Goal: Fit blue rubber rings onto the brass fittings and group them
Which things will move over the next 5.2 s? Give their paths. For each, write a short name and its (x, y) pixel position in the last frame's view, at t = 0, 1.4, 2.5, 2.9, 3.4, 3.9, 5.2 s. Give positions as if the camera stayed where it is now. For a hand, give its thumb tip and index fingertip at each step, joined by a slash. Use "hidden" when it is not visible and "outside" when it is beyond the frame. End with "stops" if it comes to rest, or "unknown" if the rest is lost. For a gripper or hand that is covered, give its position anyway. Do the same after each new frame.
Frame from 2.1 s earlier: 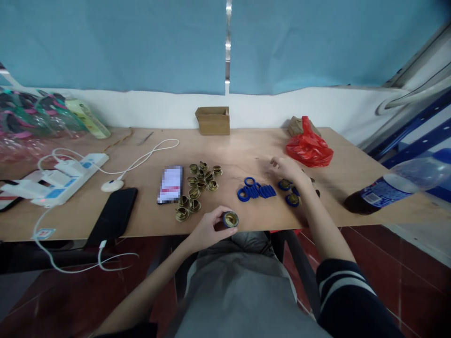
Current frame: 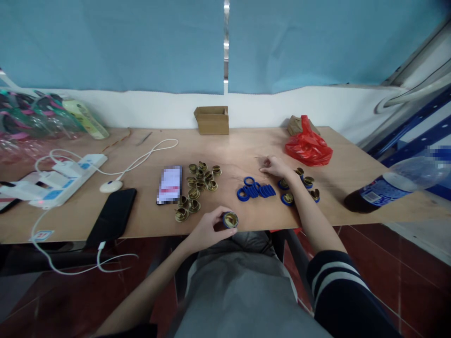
right hand: (261, 170)/(264, 166) (262, 188)/(267, 190) (239, 219)/(239, 219) (236, 221)/(239, 222) (232, 225)/(237, 227) (233, 217)/(237, 224) (234, 220)/(241, 227)

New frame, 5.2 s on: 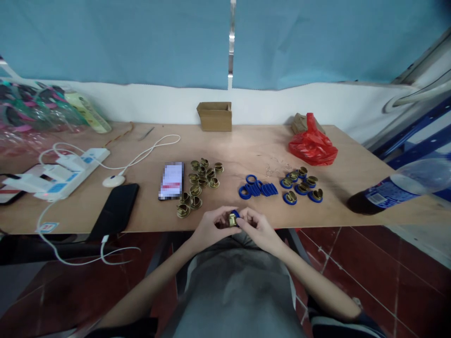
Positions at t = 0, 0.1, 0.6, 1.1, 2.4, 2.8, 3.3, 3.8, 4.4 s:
brass fitting with blue ring: (233, 219) (235, 218) (235, 217) (252, 211) (308, 201) stops
brass fitting: hidden hidden hidden hidden hidden hidden (224, 199) (233, 215) (234, 212)
blue rubber ring: hidden hidden hidden hidden hidden (251, 187) (252, 192) (239, 210) (234, 213)
left hand: (239, 229)/(237, 210) (239, 229)/(237, 209) (238, 226)/(235, 212) (237, 223)/(236, 212) (218, 186)/(220, 178) (218, 187)/(221, 184) (224, 203)/(228, 195) (234, 218)/(229, 215) (233, 223)/(233, 209)
right hand: (236, 218)/(242, 225) (239, 215)/(242, 222) (241, 213)/(242, 216) (258, 209)/(260, 217) (253, 194)/(243, 185) (250, 192)/(245, 186) (256, 199)/(246, 190) (241, 218)/(241, 215) (236, 220)/(237, 208)

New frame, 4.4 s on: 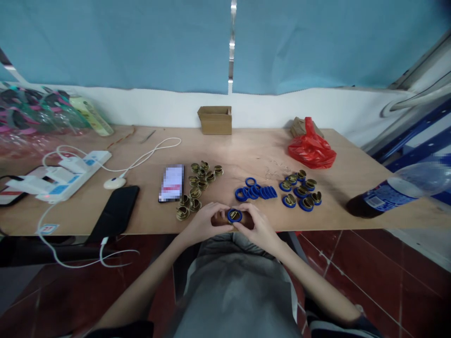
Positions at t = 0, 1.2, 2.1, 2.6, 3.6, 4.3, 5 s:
left hand: (232, 226)/(233, 212) (230, 220)/(233, 216) (228, 220)/(231, 220) (229, 220)/(231, 221) (230, 222)/(236, 210) (230, 219)/(235, 209) (234, 227)/(237, 215)
right hand: (236, 222)/(236, 210) (239, 219)/(235, 220) (245, 216)/(237, 209) (243, 218)/(235, 215) (242, 220)/(236, 213) (243, 216)/(239, 214) (272, 168)/(273, 164)

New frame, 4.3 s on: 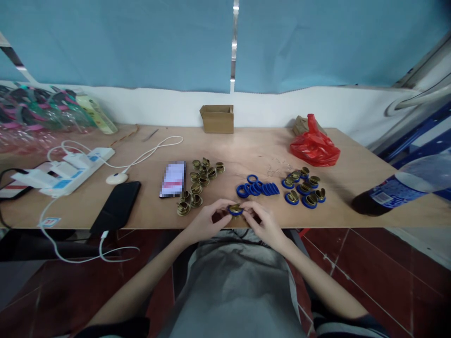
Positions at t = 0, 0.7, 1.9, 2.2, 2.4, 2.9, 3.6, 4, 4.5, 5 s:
left hand: (230, 216)/(236, 206) (235, 223)/(238, 211) stops
right hand: (244, 212)/(240, 210) (274, 166)/(275, 161) (265, 171)/(269, 164) (263, 165)/(270, 166) (265, 165)/(267, 163) (264, 164)/(271, 167) (264, 169)/(266, 166) (264, 170)/(267, 165) unknown

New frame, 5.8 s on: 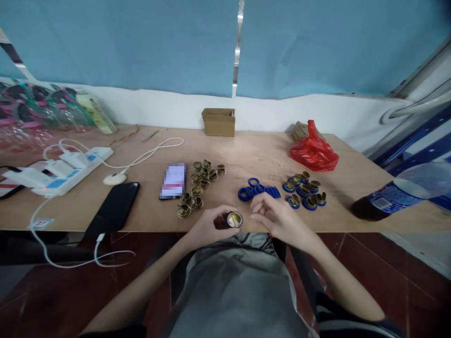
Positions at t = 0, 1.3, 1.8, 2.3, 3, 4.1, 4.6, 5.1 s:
brass fitting: (235, 219) (240, 228) (240, 232) (241, 235) (243, 241) (240, 238) (241, 239) (241, 230)
blue rubber ring: (235, 219) (238, 229) (238, 232) (239, 235) (241, 241) (243, 237) (243, 237) (240, 228)
left hand: (237, 231)/(239, 216) (238, 233)/(245, 215) (239, 236)/(238, 227) (241, 238)/(239, 228) (243, 246)/(245, 233) (235, 244)/(247, 240) (236, 241)/(246, 237) (238, 228)/(244, 225)
right hand: (251, 216)/(253, 212) (248, 221)/(249, 229) (251, 225)/(250, 229) (247, 232)/(248, 234) (251, 243)/(254, 243) (242, 250)/(244, 256) (245, 247)/(248, 255) (244, 241)/(245, 232)

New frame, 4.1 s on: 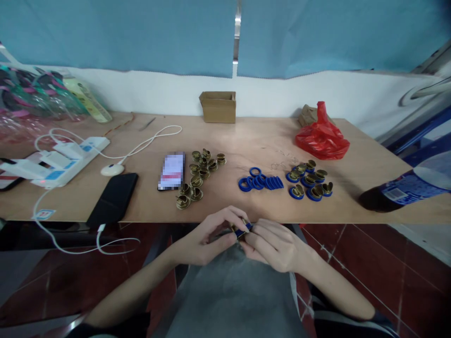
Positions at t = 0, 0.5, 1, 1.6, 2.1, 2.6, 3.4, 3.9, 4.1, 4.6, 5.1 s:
brass fitting: (240, 231) (241, 231) (241, 223) (237, 221) (236, 209) (266, 208) (302, 188) hidden hidden hidden (303, 186)
blue rubber ring: (243, 230) (244, 229) (241, 220) (241, 223) (236, 210) (265, 210) (301, 190) hidden hidden hidden (303, 189)
blue rubber ring: hidden hidden hidden hidden hidden hidden hidden hidden hidden (273, 182) (231, 206)
left hand: (235, 238)/(247, 234) (236, 235)/(247, 230) (238, 221)/(245, 217) (244, 231)/(246, 219) (238, 217)/(240, 193) (238, 217)/(240, 204) (237, 217)/(240, 204) (237, 217)/(241, 205) (237, 217)/(241, 205) (236, 215)/(240, 206) (231, 207)/(236, 195)
right hand: (243, 243)/(245, 249) (246, 239)/(249, 247) (244, 233)/(246, 224) (246, 225)/(250, 212) (240, 217)/(239, 205) (265, 205)/(270, 213) (304, 187)/(308, 188) (276, 184)/(272, 173) (278, 188)/(277, 181) (266, 183)/(264, 172) (228, 222)/(226, 197)

